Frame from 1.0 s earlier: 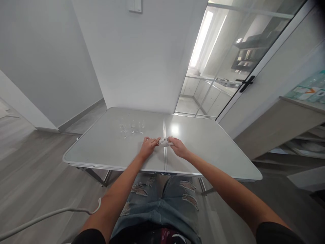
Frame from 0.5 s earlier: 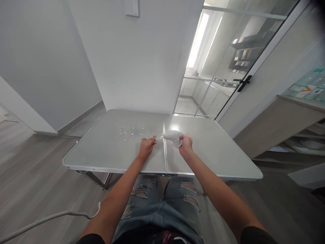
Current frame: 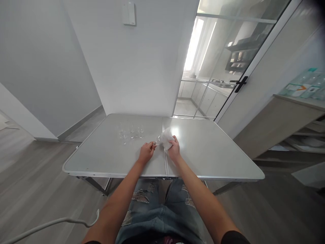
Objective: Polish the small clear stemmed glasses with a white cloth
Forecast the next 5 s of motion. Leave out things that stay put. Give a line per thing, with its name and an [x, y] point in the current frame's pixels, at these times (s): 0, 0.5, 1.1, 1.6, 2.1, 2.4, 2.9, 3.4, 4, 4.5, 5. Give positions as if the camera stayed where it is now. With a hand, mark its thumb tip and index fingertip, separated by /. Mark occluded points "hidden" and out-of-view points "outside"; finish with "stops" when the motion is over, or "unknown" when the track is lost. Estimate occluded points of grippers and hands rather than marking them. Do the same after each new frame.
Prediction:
small clear stemmed glass: [160, 140] [158, 140] [156, 144] [160, 143] [157, 141] [156, 143] [156, 145] [162, 143] [155, 138] [156, 142] [153, 142]
white cloth: [167, 138] [162, 139] [156, 143] [159, 138] [159, 143] [161, 138] [157, 146] [163, 141] [155, 145] [157, 147] [156, 148]
left hand: [155, 145]/[155, 146] [153, 145]/[154, 147] [155, 148]/[156, 149] [156, 146]/[156, 148] [152, 145]/[154, 147] [153, 147]/[154, 149] [154, 150]/[156, 151] [158, 148]/[158, 147] [151, 145]/[154, 140] [152, 144]/[154, 145] [154, 144]/[153, 139]
right hand: [170, 141]/[173, 140] [161, 148]/[161, 149] [158, 141]/[157, 142] [166, 135]/[165, 138] [161, 144]/[160, 139] [156, 148]/[152, 146] [157, 142]/[158, 145] [164, 135]/[164, 138] [157, 141]/[157, 139] [156, 143]/[159, 141] [155, 146]/[157, 145]

